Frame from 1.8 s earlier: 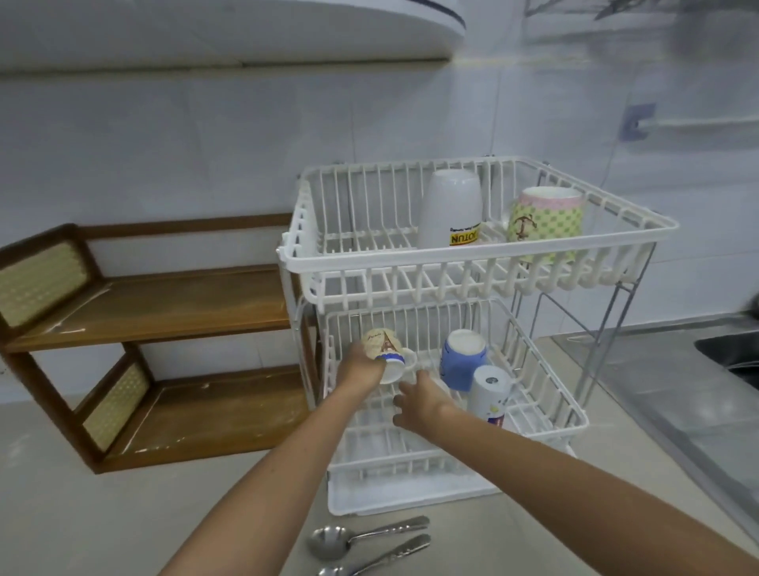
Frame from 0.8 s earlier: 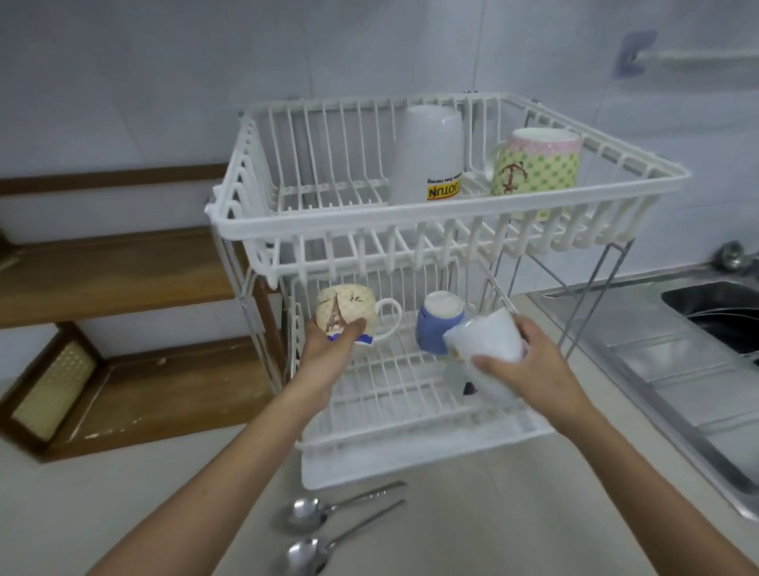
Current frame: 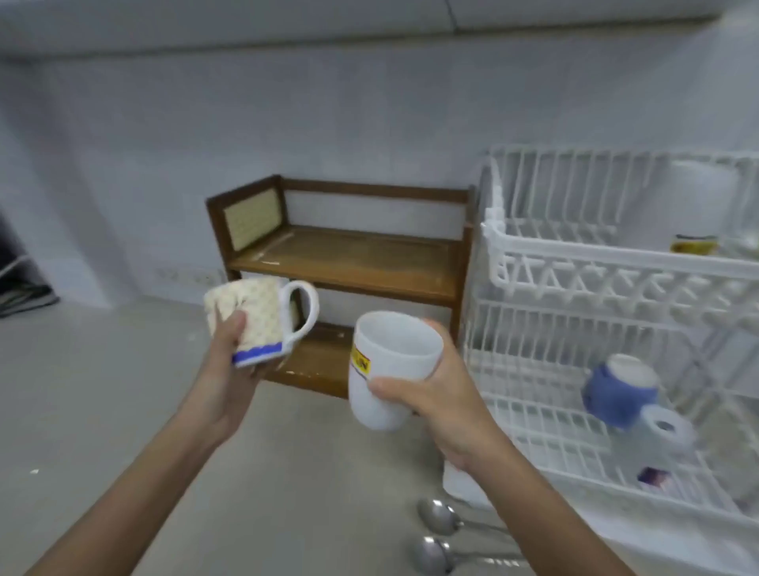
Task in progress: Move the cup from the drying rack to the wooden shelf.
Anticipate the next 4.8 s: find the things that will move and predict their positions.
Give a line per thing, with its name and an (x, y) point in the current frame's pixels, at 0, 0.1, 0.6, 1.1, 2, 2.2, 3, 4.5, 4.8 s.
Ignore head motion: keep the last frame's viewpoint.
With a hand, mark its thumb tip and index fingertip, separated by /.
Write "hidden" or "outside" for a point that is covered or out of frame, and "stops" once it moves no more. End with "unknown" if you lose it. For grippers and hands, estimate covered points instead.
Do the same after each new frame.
cream Eiffel Tower mug: (251, 319) (246, 275) (290, 227) stops
white Jotun mug: (390, 368) (365, 319) (352, 226) (343, 227) stops
blue mug: (620, 390) (620, 390) (620, 390) (620, 390) (620, 390) (620, 390) (617, 410) (302, 346) (306, 338)
small white mug with red and blue logo: (656, 447) (656, 447) (656, 447) (656, 447) (656, 447) (656, 447) (669, 467) (360, 355) (357, 350)
left hand: (242, 313)/(259, 297) (259, 263)/(251, 254) (315, 222)/(269, 209) (309, 231)/(266, 205) (458, 416)/(476, 409) (549, 425)/(572, 416) (606, 389)/(620, 388) (319, 352)/(285, 332) (321, 347)/(290, 326)
right hand: (369, 396)/(395, 326) (334, 330)/(373, 272) (328, 226)/(366, 202) (319, 233)/(356, 204) (548, 434)/(538, 410) (638, 460)/(613, 430) (688, 450)/(672, 428) (337, 361)/(365, 344) (341, 364)/(359, 342)

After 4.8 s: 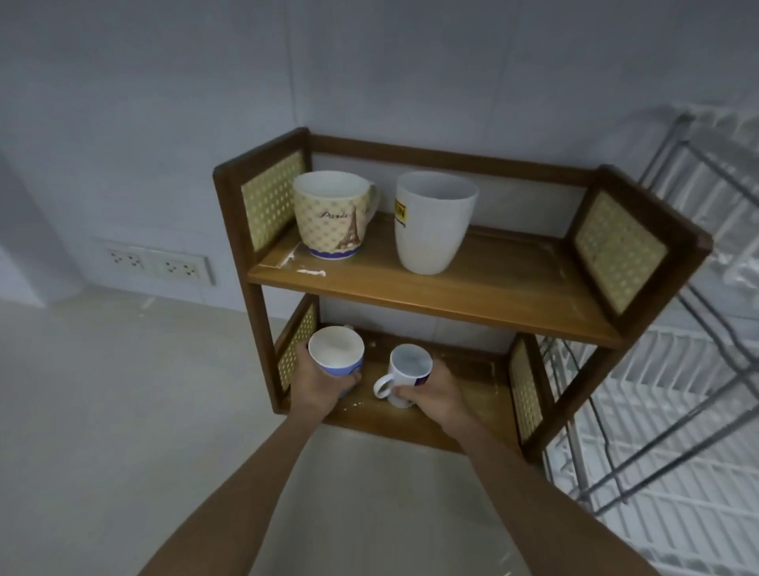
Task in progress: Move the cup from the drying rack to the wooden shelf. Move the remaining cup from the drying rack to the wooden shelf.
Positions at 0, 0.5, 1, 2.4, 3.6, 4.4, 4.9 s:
white Jotun mug: outside outside outside outside (452, 406) (471, 382) (474, 378)
green checkered anchor mug: outside outside outside outside (527, 235) stops
left hand: (362, 373)/(315, 340) (348, 378)/(316, 343) (689, 328)/(744, 284) outside (490, 449)/(436, 366) (495, 420)/(450, 366) (481, 418)/(451, 377)
right hand: (391, 395)/(408, 362) (400, 394)/(409, 361) outside outside (489, 229)/(567, 208) (444, 531)/(469, 497) (431, 539)/(465, 497)

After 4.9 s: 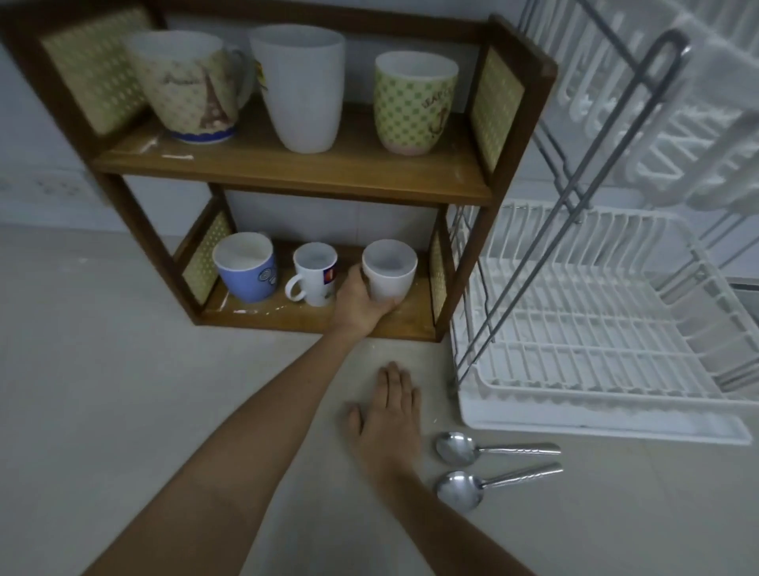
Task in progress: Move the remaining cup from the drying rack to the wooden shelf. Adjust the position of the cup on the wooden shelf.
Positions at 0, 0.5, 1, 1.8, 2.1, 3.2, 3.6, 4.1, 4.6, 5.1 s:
cream Eiffel Tower mug: (187, 87) (194, 91) (200, 95) (194, 96) (208, 92) (199, 70) stops
white Jotun mug: (301, 88) (301, 88) (296, 97) (312, 95) (311, 97) (321, 90) (328, 99) stops
white Jotun mug: (389, 270) (381, 268) (372, 267) stops
green checkered anchor mug: (414, 102) (414, 102) (414, 102) (414, 102) (414, 102) (405, 104) (416, 110) (430, 114) (418, 102) (416, 98)
left hand: (395, 304)/(368, 271) (199, 10)/outside (227, 66)/(188, 15) (224, 69)/(202, 31) (226, 50)/(218, 6) (326, 74)/outside (349, 87)/(336, 37) (351, 89)/(336, 26) (349, 88)/(334, 23) (347, 86)/(330, 16)
right hand: (352, 408)/(385, 373) (326, 211)/(319, 196) (235, 54)/(298, 48) (299, 93)/(282, 24) (310, 101)/(279, 25) (391, 110)/(394, 44) (369, 78)/(434, 56) (442, 92)/(413, 63) (436, 123)/(393, 74) (451, 107)/(393, 87)

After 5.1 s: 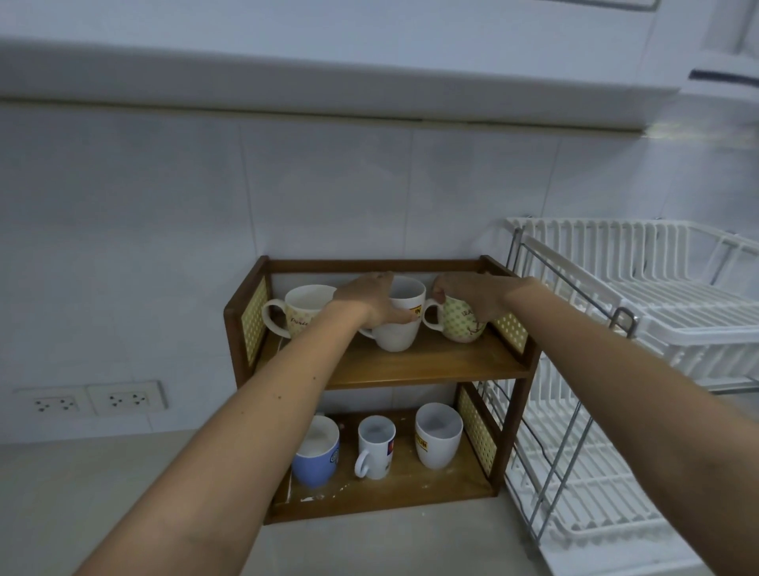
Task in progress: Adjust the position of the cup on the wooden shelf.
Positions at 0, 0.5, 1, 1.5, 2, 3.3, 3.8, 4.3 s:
left hand: (418, 312)/(391, 269) (336, 330)/(332, 283) (348, 323)/(336, 273) (318, 471)/(345, 424) (340, 437)/(312, 404) (392, 444)/(386, 403) (334, 456)/(335, 397) (328, 459)/(329, 403)
right hand: (481, 315)/(441, 307) (396, 317)/(401, 277) (395, 320)/(410, 274) (386, 458)/(361, 418) (383, 459)/(377, 426) (428, 437)/(421, 406) (418, 438)/(413, 399) (384, 441)/(378, 407)

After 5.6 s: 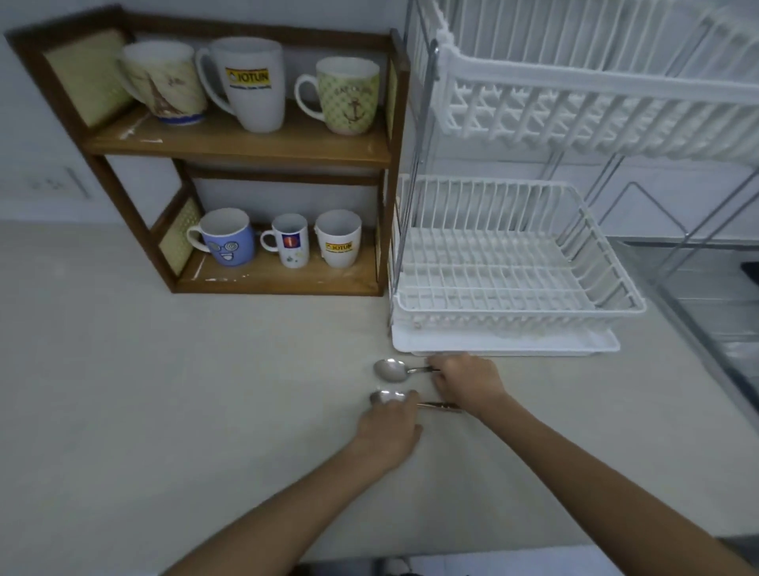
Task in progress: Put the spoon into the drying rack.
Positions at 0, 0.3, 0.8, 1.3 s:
metal spoon: (417, 369) (426, 398) (499, 304) (484, 255)
metal spoon: (415, 403) (379, 442) (433, 363) (463, 257)
left hand: (418, 421)/(408, 396) (366, 418)/(364, 398) (420, 351)/(409, 355) (447, 264)/(449, 265)
right hand: (437, 372)/(433, 366) (424, 399)/(428, 398) (471, 309)/(478, 312) (470, 263)/(469, 269)

